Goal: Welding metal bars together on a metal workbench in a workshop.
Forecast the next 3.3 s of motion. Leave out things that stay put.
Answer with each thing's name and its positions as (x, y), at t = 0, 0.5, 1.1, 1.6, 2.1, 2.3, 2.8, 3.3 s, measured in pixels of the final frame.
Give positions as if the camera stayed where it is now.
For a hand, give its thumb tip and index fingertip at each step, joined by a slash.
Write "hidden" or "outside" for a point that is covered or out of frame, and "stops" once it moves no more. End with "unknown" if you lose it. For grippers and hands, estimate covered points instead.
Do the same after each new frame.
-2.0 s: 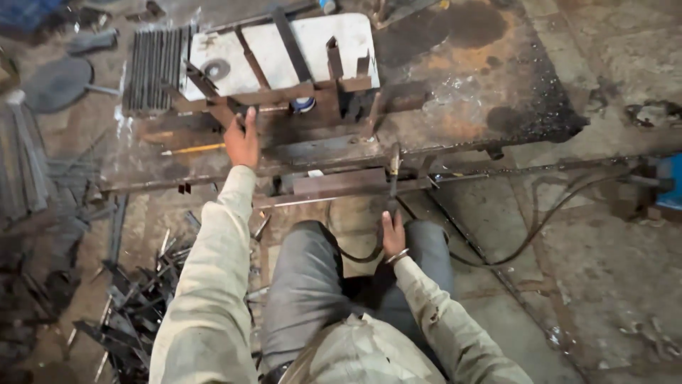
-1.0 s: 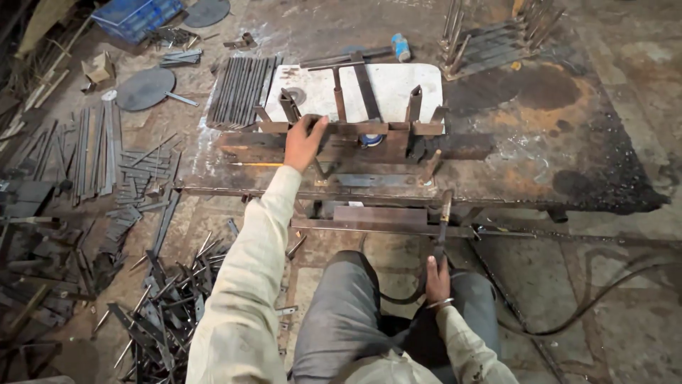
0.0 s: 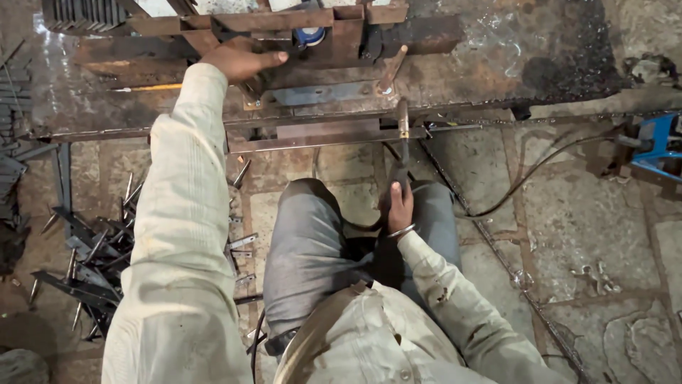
welding torch: (402, 165) (393, 165) (377, 174) (390, 170) (373, 175) (373, 174) (374, 162) (375, 158)
flat steel bar with two pins: (318, 95) (318, 95) (318, 95) (318, 95) (316, 94) (333, 83) (346, 82) (356, 60)
left hand: (284, 59)/(259, 50) (276, 45)/(269, 42) (294, 56)/(271, 43) (262, 29)/(265, 41) (273, 69)/(260, 83) (312, 71)/(291, 83) (324, 92)/(316, 88) (387, 13)/(350, 27)
right hand: (395, 185)/(392, 177) (390, 187)/(390, 176) (377, 194)/(375, 193) (383, 192)/(379, 187) (371, 192)/(370, 183) (369, 193)/(369, 185) (372, 180)/(371, 174) (373, 175)/(370, 177)

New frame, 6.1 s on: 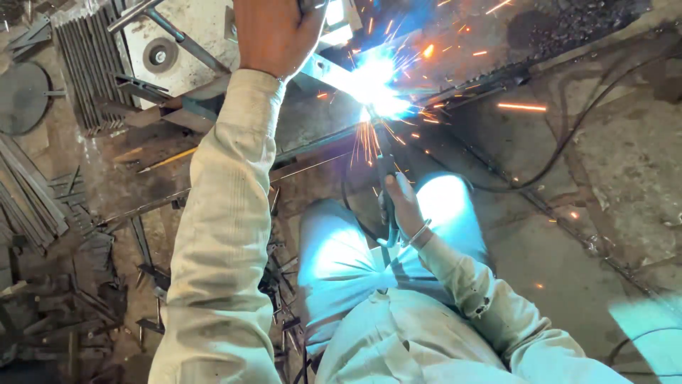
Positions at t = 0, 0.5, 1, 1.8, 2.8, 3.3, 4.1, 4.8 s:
welding torch: (385, 160) (383, 161) (384, 160) (390, 160) (405, 173) (396, 166) (385, 163) (385, 164)
flat steel bar with two pins: hidden (318, 70) (321, 69) (325, 69) (313, 128) (307, 131) stops
right hand: (391, 177)/(385, 185) (389, 177)/(385, 186) (390, 176)/(383, 184) (394, 178)/(391, 175) (405, 188)/(397, 185) (399, 180)/(395, 178) (390, 178)/(390, 183) (391, 179)/(388, 189)

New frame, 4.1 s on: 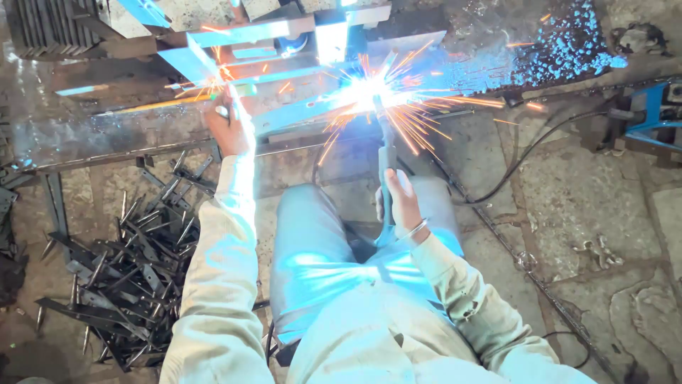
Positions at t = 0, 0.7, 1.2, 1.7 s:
left hand: (229, 86)/(244, 96) (229, 90)/(240, 109) (229, 91)/(240, 109) (229, 92)/(238, 117)

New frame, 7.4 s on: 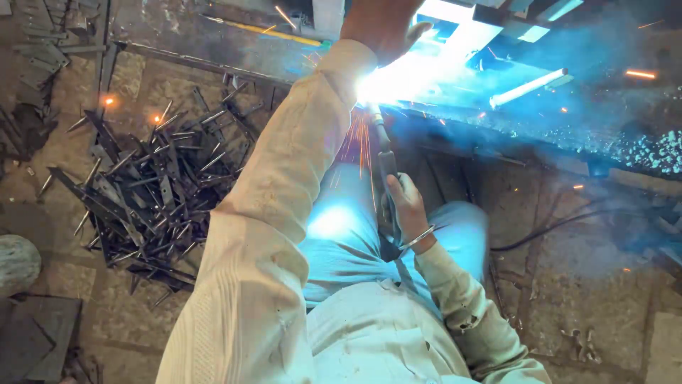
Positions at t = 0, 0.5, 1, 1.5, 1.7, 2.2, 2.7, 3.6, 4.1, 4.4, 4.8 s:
welding torch: (387, 160) (387, 160) (388, 160) (431, 178) (437, 191) (421, 190) (425, 179) (426, 184) (421, 185) (416, 179) (406, 177)
flat steel bar with two pins: (432, 93) (432, 93) (432, 93) (432, 93) (432, 93) (432, 93) (427, 103) (203, 213) (187, 246) hidden hidden
right hand: (391, 177)/(385, 183) (392, 176)/(386, 182) (392, 176)/(388, 181) (422, 198)/(411, 199) (425, 206)/(413, 208) (413, 206)/(413, 197) (412, 203)/(412, 192) (417, 200)/(412, 193) (412, 202)/(408, 199) (407, 197)/(402, 196) (401, 195)/(398, 188)

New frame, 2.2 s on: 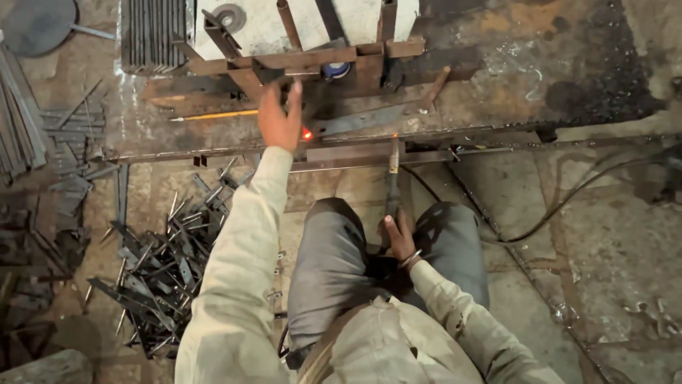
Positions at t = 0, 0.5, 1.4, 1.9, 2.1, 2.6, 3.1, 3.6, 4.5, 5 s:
welding torch: (392, 201) (393, 189) (396, 194) (392, 196) (387, 193) (376, 193) (442, 167) (359, 37) (342, 4) (336, 25)
flat steel bar with two pins: (364, 121) (363, 124) (209, 279) (203, 315) hidden hidden hidden hidden hidden hidden
left hand: (301, 86)/(285, 79) (301, 85)/(297, 113) (200, 269)/(208, 276) (149, 315)/(173, 319) (100, 305)/(107, 318) (238, 185)/(228, 182) (407, 177)/(395, 153) (392, 96)/(376, 97) (346, 35)/(323, 51) (346, 61)/(318, 74)
right hand: (388, 217)/(389, 209) (388, 215)/(387, 205) (391, 211)/(388, 207) (388, 214)/(385, 213) (383, 211)/(380, 212) (375, 211)/(374, 205) (430, 182)/(429, 173) (415, 97)/(433, 54) (475, 28)/(479, 25) outside

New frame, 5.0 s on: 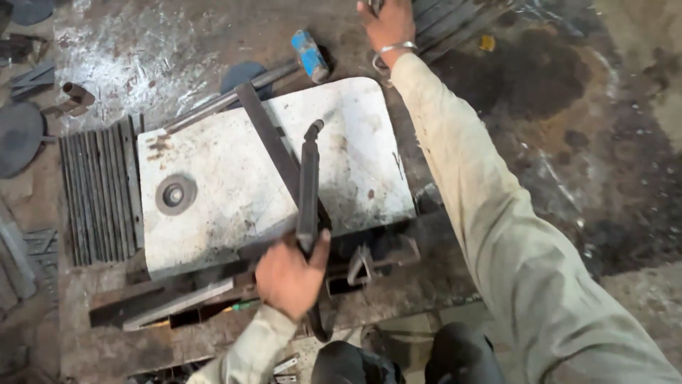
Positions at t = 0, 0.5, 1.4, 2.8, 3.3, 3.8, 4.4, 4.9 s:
welding torch: (309, 187) (306, 181) (302, 178) (445, 300) (410, 297) (406, 302) (413, 301) (432, 298)
bunch of flat steel bars with pins: (448, 21) (462, 55) (504, 152) outside stops
flat steel bar with two pins: hidden hidden hidden (585, 243) (585, 243) (531, 184) (477, 185) (463, 254)
left hand: (329, 236)/(302, 243) (325, 226)/(302, 237) (319, 215)/(296, 220) (414, 352)/(402, 331) (453, 322)/(435, 295) (502, 180)/(485, 153) (453, 146)/(454, 134) (457, 193)/(434, 188)

